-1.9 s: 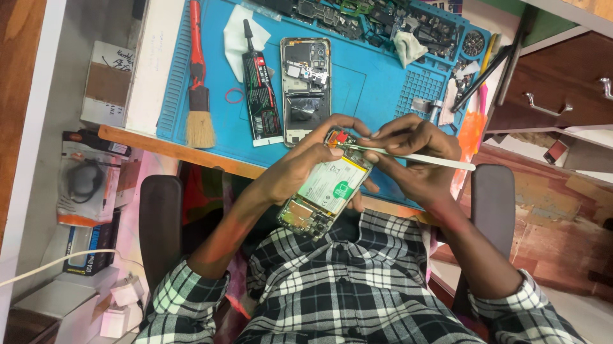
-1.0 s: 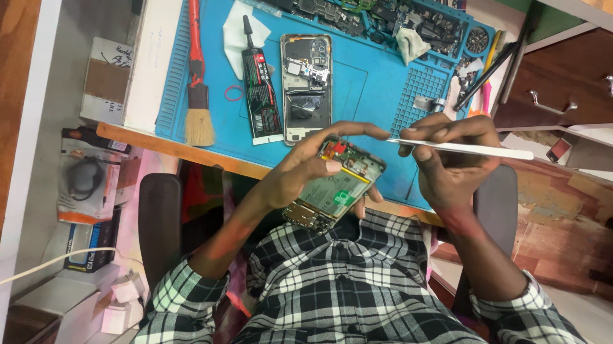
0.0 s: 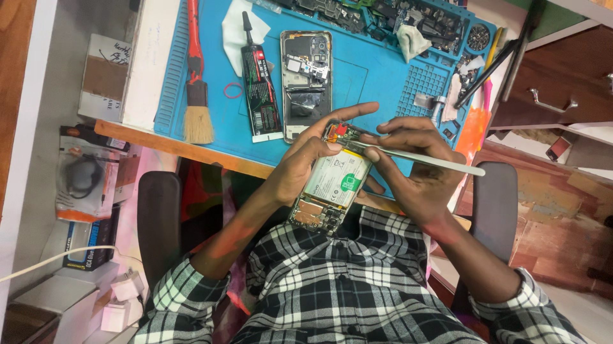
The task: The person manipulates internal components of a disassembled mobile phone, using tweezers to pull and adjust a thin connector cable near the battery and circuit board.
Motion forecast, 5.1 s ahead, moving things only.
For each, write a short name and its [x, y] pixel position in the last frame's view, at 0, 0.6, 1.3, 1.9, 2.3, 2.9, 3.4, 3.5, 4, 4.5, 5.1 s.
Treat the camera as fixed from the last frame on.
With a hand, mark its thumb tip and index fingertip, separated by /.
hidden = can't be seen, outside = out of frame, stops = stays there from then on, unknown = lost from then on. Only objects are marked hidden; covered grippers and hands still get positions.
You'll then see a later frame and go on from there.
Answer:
metal tweezers: [417, 157] [404, 171] [410, 158] [405, 160] [397, 184] [428, 162] [397, 122] [400, 125] [394, 148] [395, 154] [397, 145]
left hand: [335, 146]/[371, 107] [333, 144]/[364, 108] [336, 142]/[368, 108] [336, 139]/[366, 109] [331, 132]/[362, 110] [329, 122]/[375, 114] [320, 119]/[374, 108] [321, 124]/[368, 108] [321, 121]/[368, 114] [324, 127]/[372, 116] [316, 114]/[370, 107]
right hand: [371, 152]/[386, 140] [366, 158]/[372, 147] [369, 151]/[375, 135] [364, 150]/[372, 134] [357, 154]/[355, 142] [385, 141]/[393, 121] [396, 165]/[401, 93] [397, 132]/[401, 93] [372, 145]/[369, 134] [380, 148]/[392, 146] [384, 144]/[381, 130]

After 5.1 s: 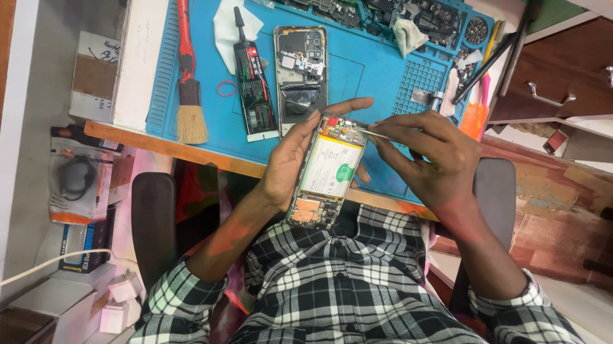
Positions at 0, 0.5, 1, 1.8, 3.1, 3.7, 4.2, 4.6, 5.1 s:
metal tweezers: [395, 140] [397, 140] [394, 142] [388, 146] [382, 150] [386, 149] [390, 151] [404, 143] [380, 134]
small circuit board with red sticker: [336, 123] [338, 126] [339, 127] [341, 129] [344, 132] [345, 134] [349, 136] [339, 127] [343, 133]
left hand: [313, 108]/[368, 102] [317, 111]/[368, 108] [319, 111]/[372, 117] [322, 114]/[376, 118] [321, 119]/[375, 125] [325, 122]/[375, 129] [327, 119]/[378, 130] [323, 122]/[366, 119] [318, 125]/[366, 127]
right hand: [382, 139]/[379, 125] [377, 140]/[378, 128] [374, 139]/[376, 126] [372, 143]/[377, 129] [367, 146]/[374, 137] [368, 147]/[375, 134] [376, 148]/[381, 139] [386, 140]/[391, 130] [365, 136]/[368, 122]

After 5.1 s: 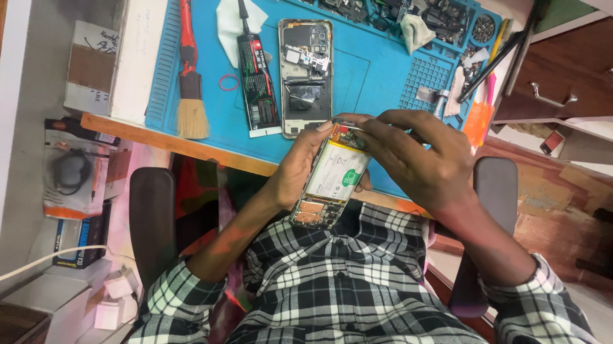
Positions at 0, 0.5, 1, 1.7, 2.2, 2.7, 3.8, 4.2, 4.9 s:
opened phone with white battery: [332, 177] [331, 177] [328, 182] [326, 184] stops
small circuit board with red sticker: [345, 131] [344, 129] [345, 136] [346, 138] [347, 138] [349, 142] stops
left hand: [320, 123]/[368, 125] [323, 121]/[368, 120] [325, 124]/[368, 121] [327, 124]/[368, 134] [327, 125]/[369, 126] [331, 127]/[369, 125] [335, 129]/[371, 162] [335, 132]/[375, 147] [333, 131]/[374, 149]
right hand: [368, 135]/[372, 120] [373, 134]/[361, 124] [372, 135]/[361, 125] stops

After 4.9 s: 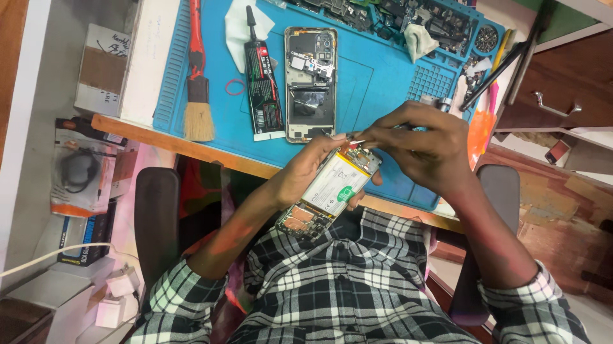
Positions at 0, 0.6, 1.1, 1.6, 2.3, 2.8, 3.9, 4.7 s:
metal tweezers: [395, 132] [400, 138] [397, 143] [392, 152] [377, 155] [379, 156] [378, 146] [371, 141]
small circuit board with red sticker: [355, 148] [355, 150] [350, 142] [348, 141] [339, 128] [340, 127] [345, 131] [347, 134]
left hand: [338, 133]/[378, 152] [346, 134]/[383, 149] [337, 124]/[379, 135] [336, 122]/[382, 132] [322, 114]/[370, 120] [321, 114]/[368, 122] [322, 120]/[369, 126] [322, 120]/[366, 127]
right hand: [374, 138]/[367, 132] [380, 147]/[368, 141] [376, 148]/[368, 139] [374, 151]/[366, 141] [357, 149]/[357, 132] [359, 153]/[358, 134] [359, 148]/[361, 130] [351, 147]/[358, 133]

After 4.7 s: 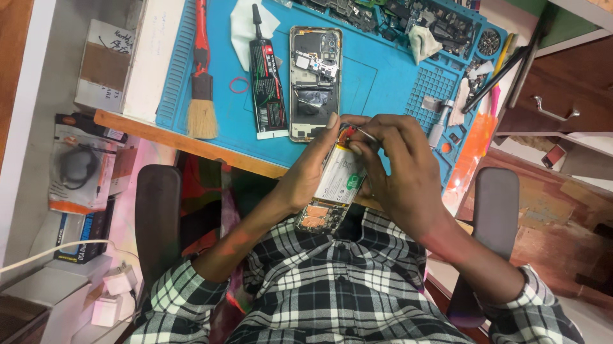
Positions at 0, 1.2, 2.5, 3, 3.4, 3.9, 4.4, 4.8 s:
metal tweezers: [375, 140] [418, 136] [390, 158] [382, 162] [386, 163] [384, 173] [384, 176] [384, 178]
left hand: [326, 119]/[370, 127] [338, 142]/[376, 116] [341, 153]/[375, 120] [345, 150]/[380, 127] [338, 150]/[380, 121] [338, 155]/[368, 103] [344, 159]/[370, 105] [347, 163]/[374, 96]
right hand: [355, 146]/[362, 133] [398, 127]/[398, 113] [376, 160]/[379, 144] [375, 168]/[372, 148] [377, 170]/[376, 153] [366, 170]/[370, 155] stops

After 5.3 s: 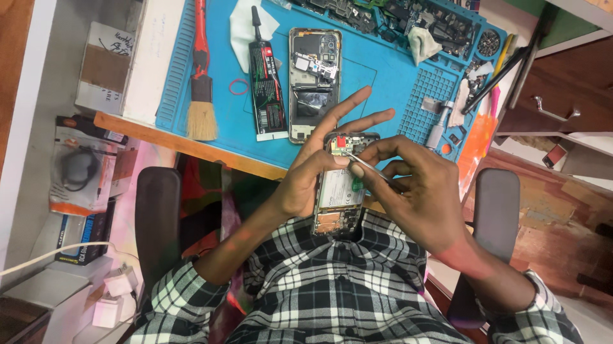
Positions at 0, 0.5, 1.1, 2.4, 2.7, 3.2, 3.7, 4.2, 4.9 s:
opened phone with white battery: [341, 186] [340, 188] [341, 187] [330, 149] [329, 150] [325, 153] [330, 169] [341, 188] [343, 188]
metal tweezers: [382, 177] [372, 169] [394, 175] [371, 175] [370, 183] [362, 198] [401, 155] [388, 155] [374, 149]
small circuit board with red sticker: [344, 143] [347, 145] [365, 149] [384, 116] stops
left hand: [342, 160]/[368, 92] [334, 137]/[379, 106] [327, 126]/[376, 106] [310, 155]/[311, 82] [296, 139]/[314, 96] [285, 140]/[286, 124] [280, 117]/[320, 104] [339, 155]/[378, 123] [336, 145]/[381, 126]
right hand: [357, 171]/[364, 159] [356, 173]/[355, 147] [377, 160]/[381, 151] [336, 202]/[344, 143] [329, 203]/[345, 140] [314, 205]/[350, 138] [381, 160]/[382, 122] [371, 155]/[373, 138] [375, 157]/[368, 142]

